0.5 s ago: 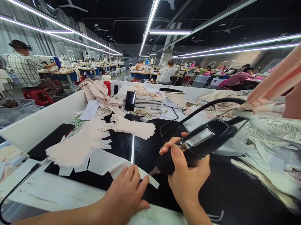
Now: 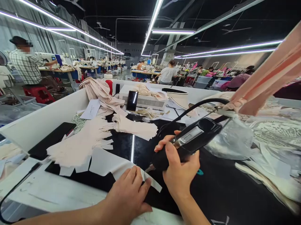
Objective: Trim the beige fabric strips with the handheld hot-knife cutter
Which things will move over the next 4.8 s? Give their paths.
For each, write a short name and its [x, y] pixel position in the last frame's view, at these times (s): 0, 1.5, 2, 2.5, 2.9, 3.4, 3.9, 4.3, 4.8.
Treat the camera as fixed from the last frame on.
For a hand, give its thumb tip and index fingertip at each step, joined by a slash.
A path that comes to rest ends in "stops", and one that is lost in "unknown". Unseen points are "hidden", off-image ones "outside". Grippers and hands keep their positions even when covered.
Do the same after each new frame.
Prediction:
black handheld hot-knife cutter: [186, 142] [178, 138] [169, 138] [179, 137] [190, 144] [209, 152] [202, 153] [207, 156] [213, 158]
beige fabric piece: [115, 165] [121, 167] [117, 166] [126, 172] [132, 176] [134, 177] [129, 169] stops
left hand: [152, 212]/[148, 178] [146, 208]/[143, 180] [141, 201]/[144, 181] [118, 166]/[129, 173] [127, 166]/[126, 168] [129, 170]/[134, 178] [144, 188]/[146, 193] [141, 184]/[148, 185] [139, 186]/[148, 187]
right hand: [163, 138]/[173, 136] [156, 136]/[167, 132] [152, 137]/[161, 136] [153, 143]/[166, 139] [164, 146]/[174, 143] [180, 147]/[192, 142] [173, 150]/[187, 145] [173, 152]/[189, 146] [177, 154]/[190, 147]

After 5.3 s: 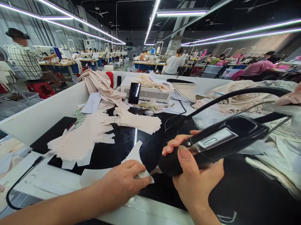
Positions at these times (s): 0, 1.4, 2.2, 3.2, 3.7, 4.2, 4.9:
black handheld hot-knife cutter: [213, 142] [215, 154] [215, 155] [196, 144] [188, 141] [188, 141] [174, 130]
beige fabric piece: [131, 164] [140, 184] [141, 182] [141, 180] [140, 185] [127, 186] [127, 189]
left hand: [140, 180]/[151, 181] [142, 184]/[142, 182] [144, 198]/[144, 180] [144, 201]/[145, 180] [143, 183]/[141, 173] [135, 168]/[138, 168] [133, 170]/[140, 171]
right hand: [177, 141]/[192, 134] [176, 149]/[190, 141] [176, 150]/[191, 142] [168, 138]/[185, 134] [164, 136]/[180, 132] [163, 138]/[180, 132] [159, 131]/[174, 127]

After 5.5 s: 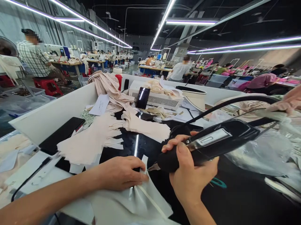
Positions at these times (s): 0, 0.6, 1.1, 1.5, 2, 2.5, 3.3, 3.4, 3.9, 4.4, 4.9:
black handheld hot-knife cutter: [208, 144] [247, 150] outside stops
beige fabric piece: [134, 200] [138, 202] [156, 217] hidden [167, 202] [146, 157] [146, 126] [145, 126] [145, 125] [151, 129] [151, 129]
left hand: [141, 181]/[147, 182] [142, 172]/[144, 171] [141, 167]/[140, 176] [151, 165]/[148, 168] [134, 145]/[133, 151] [135, 132]/[127, 138] [134, 120]/[131, 120] [134, 121]/[131, 120] [133, 122]/[132, 122] [105, 119]/[102, 116] [104, 121]/[103, 123]
right hand: [174, 138]/[189, 136] [182, 139]/[196, 138] [201, 173]/[187, 168] [177, 165]/[141, 169] [142, 147]/[137, 155] [139, 141]/[138, 144] [155, 122]/[154, 120] [155, 122]/[154, 120] [150, 127]/[148, 129] [140, 136]/[137, 137] [126, 149]/[127, 149]

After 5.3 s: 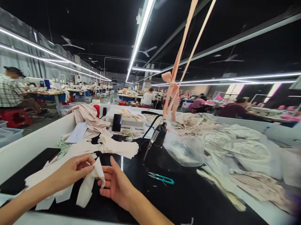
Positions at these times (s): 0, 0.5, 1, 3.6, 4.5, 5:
black handheld hot-knife cutter: [156, 142] [156, 142] [156, 142] [156, 142] [135, 138] [131, 138]
beige fabric piece: [92, 178] [100, 193] [96, 193] [101, 197] [96, 208] [96, 207]
left hand: [96, 166]/[91, 170] [102, 176]/[100, 188] [103, 174]/[101, 183] [118, 195]/[119, 200] [130, 208]/[126, 206] [131, 205]/[126, 207]

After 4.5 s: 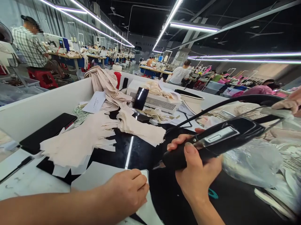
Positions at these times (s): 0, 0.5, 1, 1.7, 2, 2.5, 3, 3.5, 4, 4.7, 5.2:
black handheld hot-knife cutter: [213, 142] [208, 143] [207, 144] [207, 145] [208, 145] [207, 148] [207, 149] [206, 148] [203, 146] [196, 144] [247, 164]
beige fabric piece: [111, 181] [111, 182] [111, 181] [107, 182] [108, 182] [107, 183] [106, 182] [106, 182] [105, 181] [106, 182] [113, 172]
left hand: [147, 196]/[142, 190] [149, 195]/[143, 195] [148, 197]/[145, 190] [148, 195]/[148, 188] [149, 199]/[146, 188] [147, 198]/[147, 187] [144, 197]/[145, 187] [144, 196]/[145, 186] [144, 195]/[144, 186] [146, 196]/[145, 186] [133, 166]/[135, 163]
right hand: [181, 138]/[194, 131] [184, 142]/[188, 132] [185, 144]/[187, 134] [182, 147]/[187, 135] [182, 147]/[187, 135] [183, 147]/[187, 136] [180, 147]/[187, 137] [177, 146]/[185, 137] [174, 145]/[182, 135] [169, 145]/[177, 136] [205, 156]/[214, 147]

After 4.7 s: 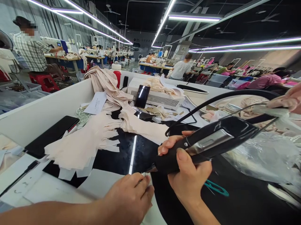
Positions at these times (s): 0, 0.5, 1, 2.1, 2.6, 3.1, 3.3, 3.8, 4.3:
black handheld hot-knife cutter: [205, 142] [263, 163] [258, 170] [262, 180] [280, 188] [244, 164] [239, 162] [252, 168] [252, 177]
beige fabric piece: [112, 184] [118, 173] [115, 171] stops
left hand: [154, 197]/[151, 186] [138, 167]/[141, 164] [160, 214]/[161, 194] [157, 207]/[158, 192] [153, 200]/[150, 194] [154, 201]/[150, 193] [154, 202]/[150, 194] [153, 202]/[149, 194] [154, 200]/[151, 192]
right hand: [175, 145]/[183, 135] [215, 155]/[225, 145] [212, 164]/[220, 152] [215, 172]/[221, 159] [223, 174]/[229, 161] [197, 157]/[208, 148] [193, 156]/[203, 147] [202, 159]/[215, 150] [200, 167]/[210, 156]

